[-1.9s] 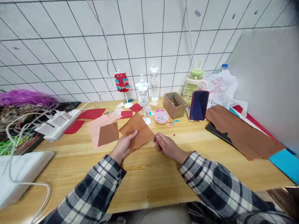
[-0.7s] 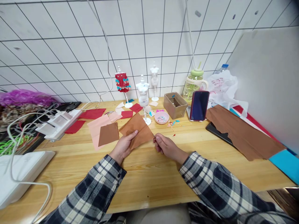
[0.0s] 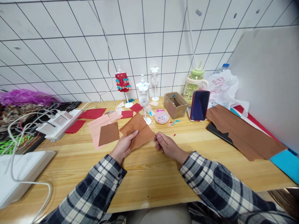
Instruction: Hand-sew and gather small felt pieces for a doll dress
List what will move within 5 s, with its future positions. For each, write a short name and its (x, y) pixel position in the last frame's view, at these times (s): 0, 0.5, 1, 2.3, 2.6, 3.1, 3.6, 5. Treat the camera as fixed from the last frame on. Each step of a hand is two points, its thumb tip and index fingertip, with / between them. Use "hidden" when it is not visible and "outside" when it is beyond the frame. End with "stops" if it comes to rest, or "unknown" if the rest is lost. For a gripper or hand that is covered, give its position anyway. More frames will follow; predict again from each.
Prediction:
small thread snips: (156, 138) (156, 138) (156, 137) (157, 138) (156, 138) (164, 129) (161, 136) (164, 128)
left hand: (139, 132)/(141, 129) (139, 132)/(141, 129) (139, 132)/(141, 129) (140, 132)/(141, 128) (140, 132)/(141, 128) (138, 131)/(140, 128) (140, 132)/(145, 130) (147, 141)/(147, 139)
right hand: (157, 135)/(156, 142) (157, 136)/(155, 142) (157, 136)/(156, 142) (157, 136)/(158, 143) (157, 136)/(159, 143) (163, 132)/(162, 128) (153, 139)/(153, 133) (162, 130)/(161, 132)

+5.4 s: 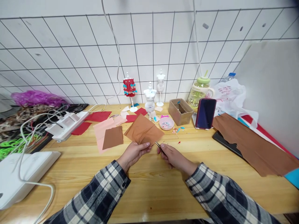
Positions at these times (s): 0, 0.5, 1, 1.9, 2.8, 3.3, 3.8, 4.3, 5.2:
brown fabric square: (144, 131) (145, 131) (146, 132) (146, 132) (147, 132) (148, 133) (148, 133) (150, 134) (153, 143)
left hand: (151, 145)/(150, 144) (152, 146)/(151, 145) (152, 146)/(151, 145) (152, 145)/(153, 138) (153, 147)/(154, 139) (154, 148)/(155, 140) (154, 148)/(155, 139) (154, 149)/(157, 139) (151, 141)/(154, 137)

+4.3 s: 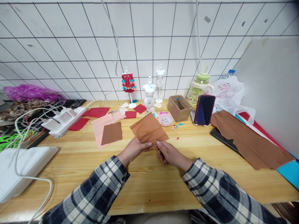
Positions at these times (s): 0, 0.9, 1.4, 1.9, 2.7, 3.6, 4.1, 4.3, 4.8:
brown fabric square: (149, 129) (152, 138) stops
left hand: (153, 144)/(156, 135) (150, 136)/(153, 133) (152, 140)/(152, 133) (152, 141)/(152, 132) (152, 142)/(152, 131) (148, 136)/(152, 131) (151, 140)/(151, 131) (150, 139)/(150, 129) (151, 141)/(152, 134)

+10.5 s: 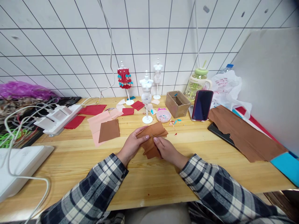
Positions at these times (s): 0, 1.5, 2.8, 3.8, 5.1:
brown fabric square: (152, 138) (153, 140) (152, 141) (151, 141) (152, 148)
left hand: (150, 137)/(147, 126) (150, 136)/(149, 127) (151, 136)/(149, 136) (150, 135)/(148, 136) (152, 137)/(150, 139)

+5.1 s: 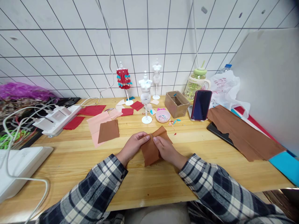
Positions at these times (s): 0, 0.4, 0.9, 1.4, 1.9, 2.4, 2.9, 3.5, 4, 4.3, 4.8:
brown fabric square: (151, 148) (151, 149) (150, 151) (152, 136) (151, 136) (144, 137) (145, 137) stops
small thread snips: (153, 137) (153, 137) (157, 142) (165, 132) (162, 133) (156, 141) stops
left hand: (151, 137)/(150, 139) (152, 138)/(150, 140) (151, 137)/(150, 139) (151, 141)/(156, 138) (151, 142)/(153, 142) (147, 136)/(149, 135) stops
right hand: (154, 138)/(153, 145) (153, 138)/(152, 144) (149, 145)/(154, 147) (158, 131)/(159, 132) (155, 136)/(156, 134) (156, 135)/(155, 145) (155, 135)/(155, 144) stops

